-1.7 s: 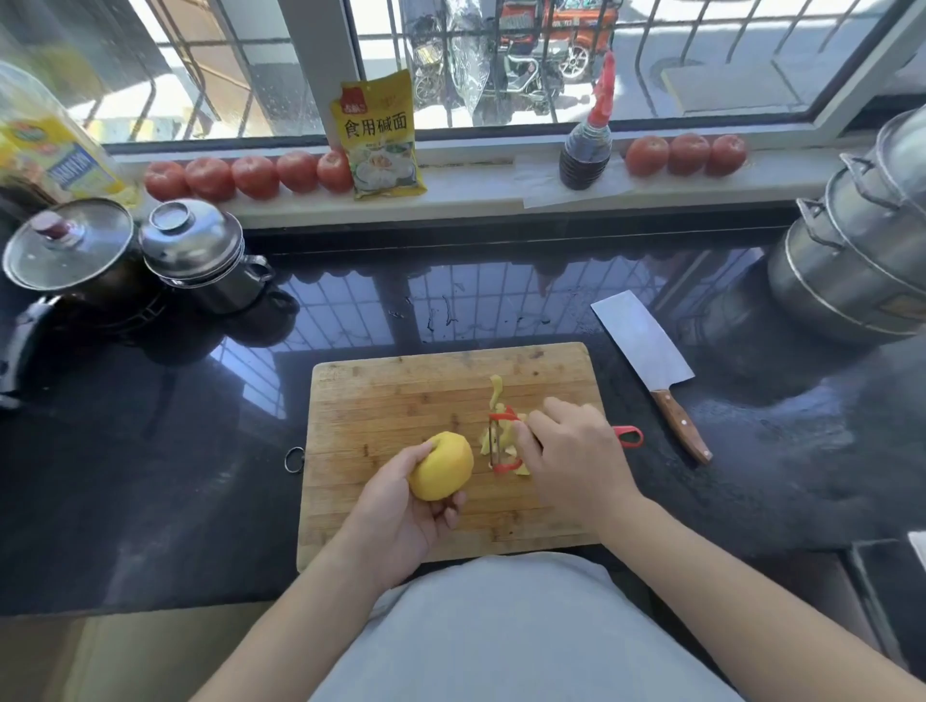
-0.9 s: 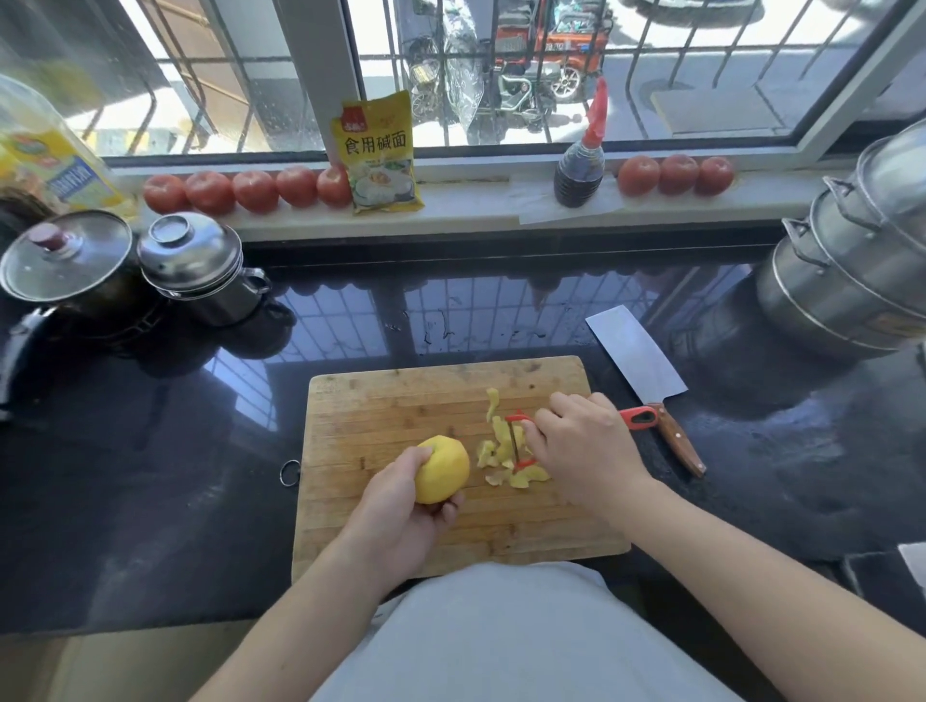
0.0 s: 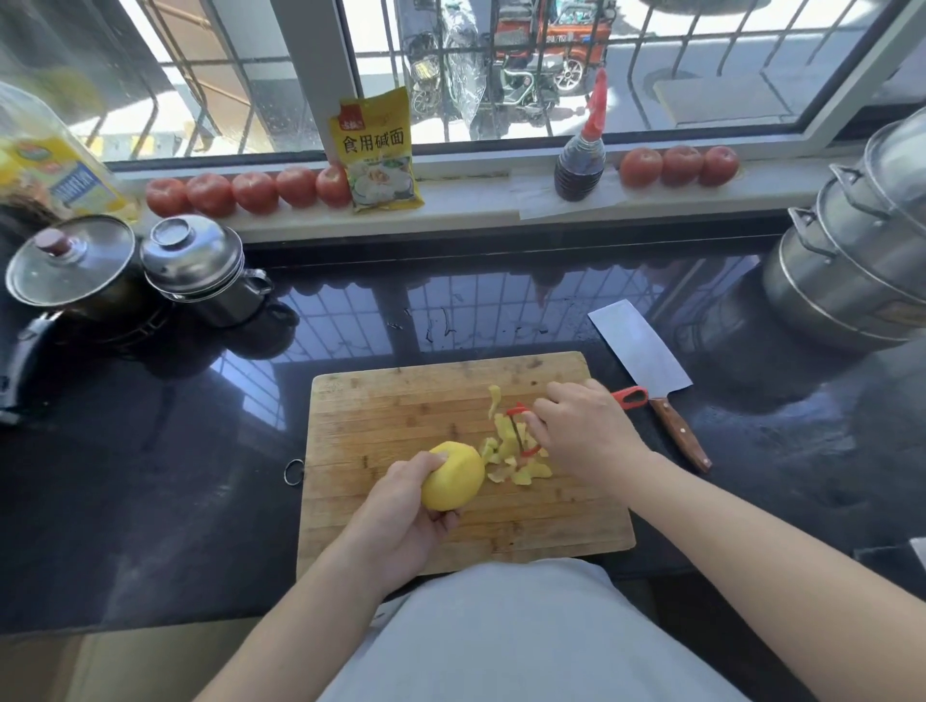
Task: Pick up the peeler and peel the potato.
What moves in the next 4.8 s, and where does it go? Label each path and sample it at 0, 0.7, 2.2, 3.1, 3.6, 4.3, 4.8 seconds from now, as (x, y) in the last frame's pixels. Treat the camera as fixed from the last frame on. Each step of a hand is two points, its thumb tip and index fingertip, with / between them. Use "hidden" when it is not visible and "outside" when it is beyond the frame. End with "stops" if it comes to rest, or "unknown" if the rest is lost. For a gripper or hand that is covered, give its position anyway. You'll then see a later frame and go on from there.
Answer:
yellow potato: (453, 476) (451, 470) (449, 483) (452, 486) (442, 487) (449, 496) (448, 493)
red peeler: (566, 417) (522, 442) (537, 437) (529, 452) (558, 440) (574, 428) (537, 466)
left hand: (442, 455)/(447, 460) (449, 450)/(469, 457) (442, 468)/(456, 471) (444, 469)/(469, 458) (441, 473)/(453, 475) (449, 481)/(464, 483) (453, 481)/(479, 478)
right hand: (526, 408)/(549, 425) (488, 432)/(517, 449) (502, 425)/(528, 442) (495, 437)/(523, 458) (522, 420)/(542, 443) (543, 408)/(560, 430) (501, 450)/(529, 466)

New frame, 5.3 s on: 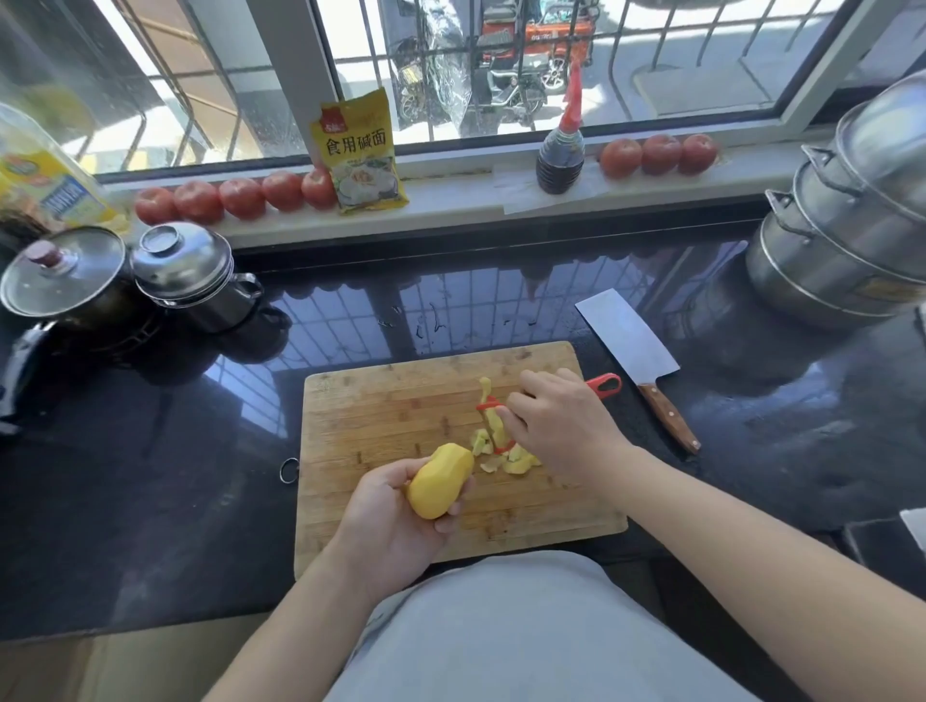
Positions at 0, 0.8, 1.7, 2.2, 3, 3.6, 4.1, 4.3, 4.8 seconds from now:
yellow potato: (440, 481) (436, 471) (444, 453) (437, 453) (437, 440) stops
red peeler: (540, 411) (515, 418) (561, 407) (519, 419) (554, 419) (516, 421) (546, 416) (518, 419) (562, 415)
left hand: (442, 467)/(468, 467) (454, 440)/(470, 437) (454, 448)/(455, 416) (463, 476)/(456, 424) (457, 454)/(442, 410) (455, 461)/(439, 430) (456, 449)/(430, 410) (461, 451)/(443, 409) (449, 456)/(435, 415)
right hand: (502, 397)/(526, 417) (479, 398)/(508, 429) (524, 388)/(540, 408) (488, 393)/(514, 428) (515, 399)/(534, 423) (477, 403)/(503, 426) (515, 390)/(535, 424) (481, 393)/(504, 421) (526, 391)/(543, 415)

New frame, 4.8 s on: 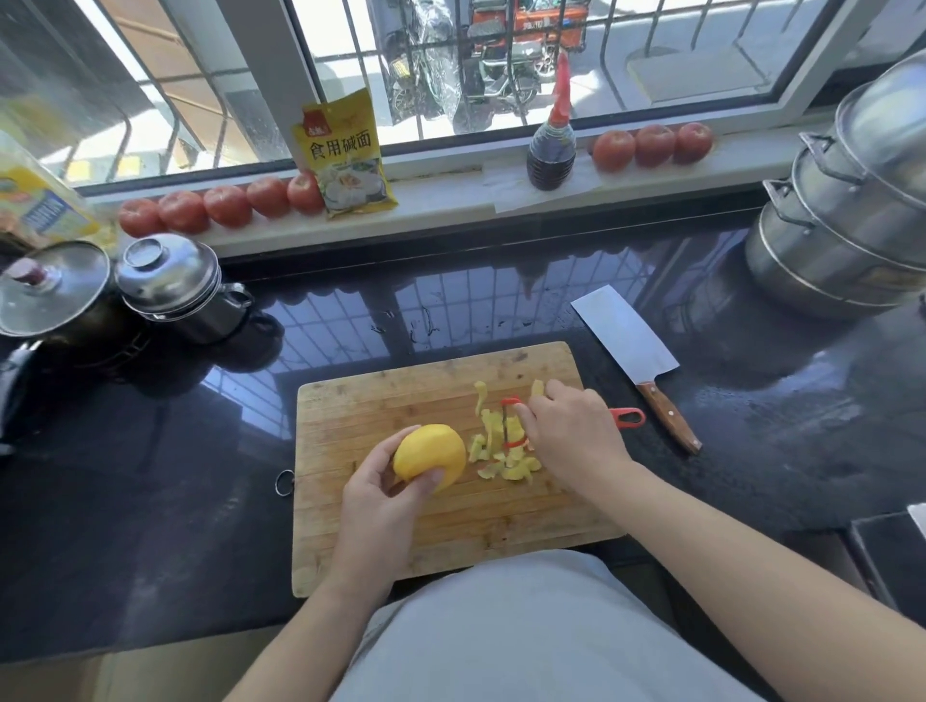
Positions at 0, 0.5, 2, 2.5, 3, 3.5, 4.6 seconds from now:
red peeler: (558, 421) (506, 438) (545, 421) (576, 419) (514, 430) (576, 426) (516, 430)
left hand: (442, 471)/(426, 428) (442, 493)/(440, 437) (448, 483)/(444, 434) (450, 477)/(436, 436) (453, 482)/(444, 437) (442, 486)/(427, 447) (451, 472)/(432, 431)
right hand: (520, 398)/(539, 421) (471, 416)/(498, 442) (510, 401)/(532, 428) (535, 399)/(553, 421) (475, 411)/(501, 435) (530, 401)/(547, 424) (477, 414)/(503, 433)

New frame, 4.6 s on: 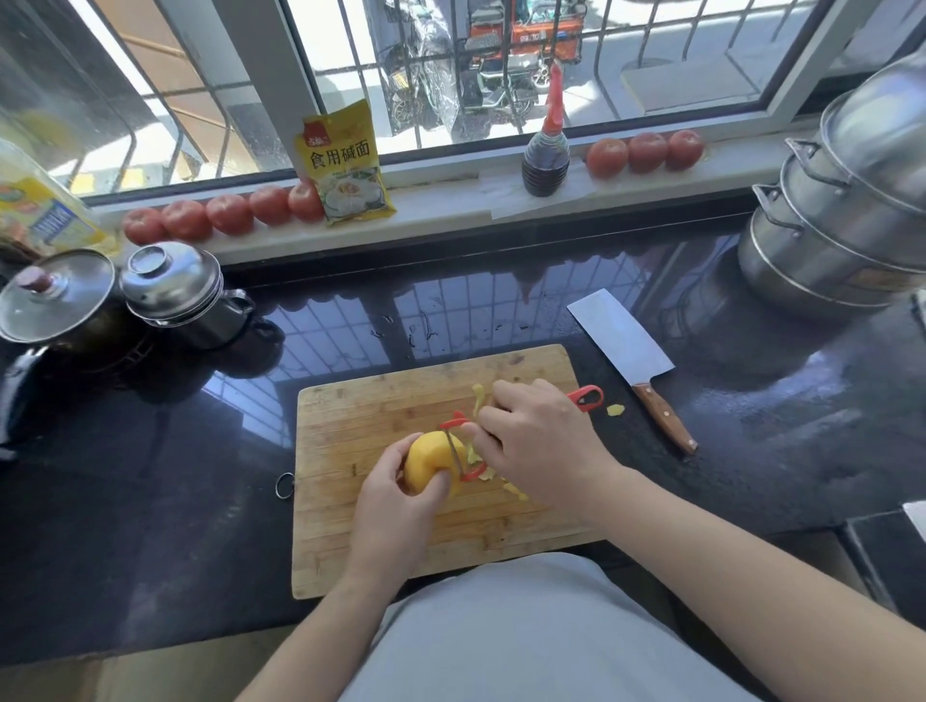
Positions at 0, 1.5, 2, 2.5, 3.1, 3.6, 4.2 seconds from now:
yellow potato: (433, 462) (443, 458) (433, 452) (437, 458) (413, 438) (424, 458) (429, 455)
red peeler: (511, 428) (507, 421) (552, 428) (523, 422) (554, 439) (531, 435) (494, 442)
left hand: (448, 471)/(429, 431) (458, 465)/(440, 435) (441, 460)/(421, 430) (444, 468)/(425, 434) (416, 443)/(398, 426) (396, 436)/(438, 440) (401, 419)/(434, 424)
right hand: (472, 412)/(499, 432) (464, 413)/(494, 427) (509, 408)/(531, 433) (484, 400)/(507, 426) (519, 409)/(538, 447) (496, 410)/(521, 445) (457, 415)/(485, 443)

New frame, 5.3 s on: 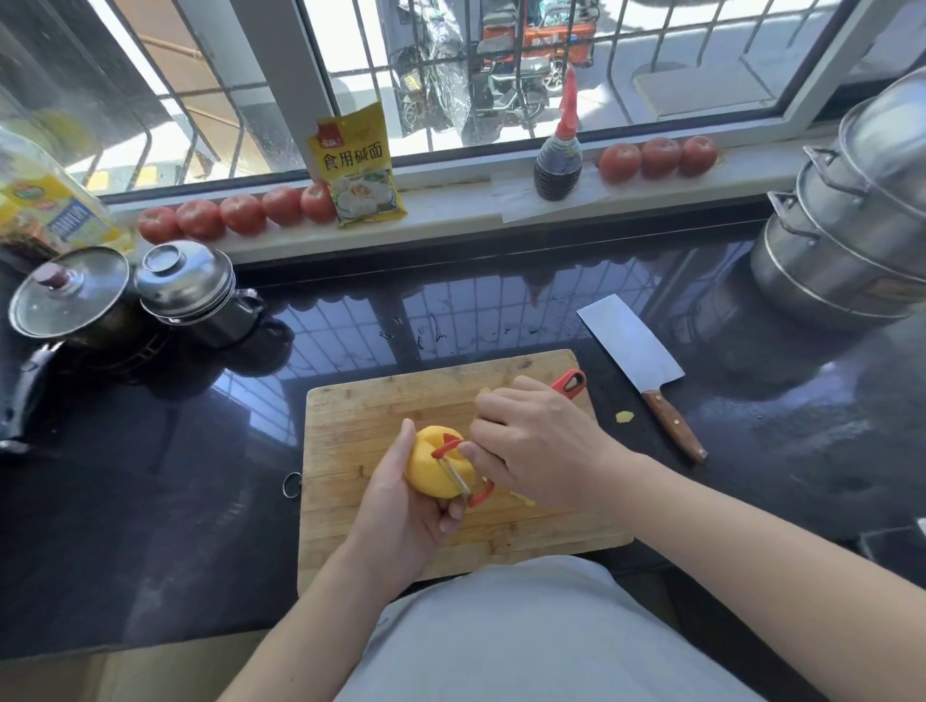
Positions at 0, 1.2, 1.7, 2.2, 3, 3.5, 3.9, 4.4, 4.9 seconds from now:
yellow potato: (440, 462) (431, 475) (441, 474) (440, 473) (436, 466) (445, 472) (449, 458) (447, 445) (422, 426)
red peeler: (502, 439) (525, 439) (504, 447) (508, 444) (588, 449) (523, 432) (521, 430) (533, 437) (548, 457)
left hand: (419, 417)/(469, 454) (407, 423)/(458, 451) (427, 417)/(468, 449) (423, 426)/(457, 451) (422, 433)/(449, 442) (435, 438)/(458, 449) (430, 427)/(456, 422) (425, 416)/(449, 405) (418, 404)/(420, 391)
right hand: (464, 431)/(495, 441) (490, 418)/(516, 445) (462, 420)/(492, 448) (464, 419)/(490, 446) (563, 443)/(557, 430) (485, 422)/(506, 437) (475, 417)/(502, 437) (487, 416)/(510, 442) (510, 437)/(521, 457)

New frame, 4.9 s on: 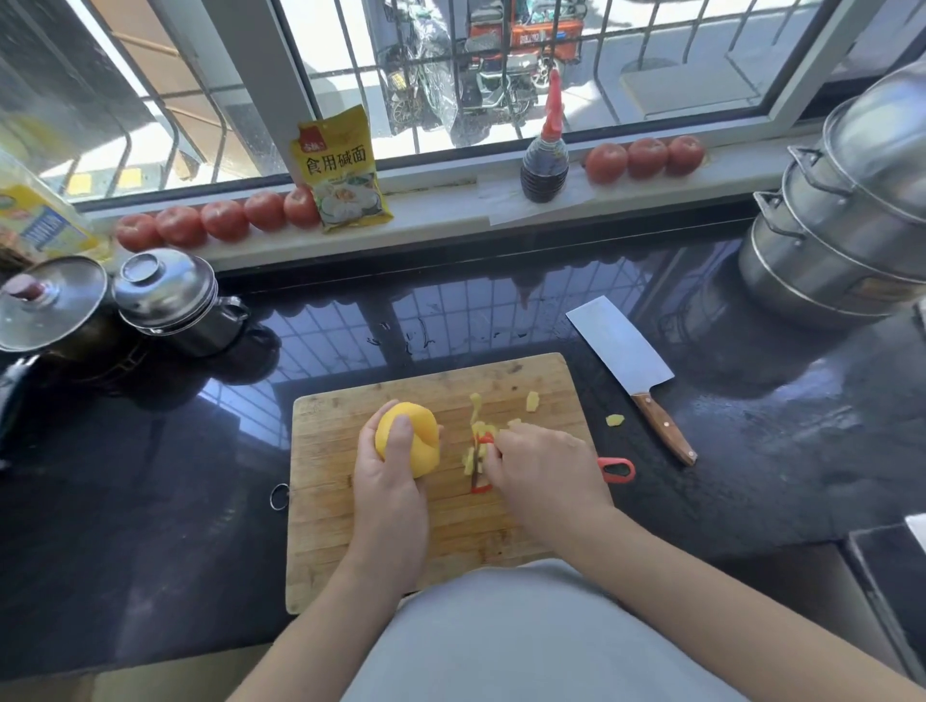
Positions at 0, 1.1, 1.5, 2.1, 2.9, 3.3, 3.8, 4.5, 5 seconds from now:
yellow potato: (408, 439) (429, 445) (431, 451) (439, 466) (429, 467) (438, 465) (448, 472) (408, 458) (424, 472)
red peeler: (537, 466) (495, 487) (494, 483) (514, 495) (511, 454) (486, 430) (463, 434) (529, 418) (494, 453)
left hand: (403, 416)/(406, 402) (415, 426)/(429, 405) (419, 431)/(434, 407) (442, 455)/(450, 422) (406, 439)/(427, 428) (409, 430)/(446, 434) (429, 436)/(463, 435) (384, 424)/(431, 441) (408, 441)/(431, 441)
right hand: (498, 446)/(509, 467) (467, 420)/(473, 467) (467, 422)/(481, 473) (475, 447)/(495, 492) (481, 432)/(520, 466) (462, 454)/(469, 454) (454, 448)/(466, 451) (523, 433)/(531, 439) (454, 463)/(457, 466)

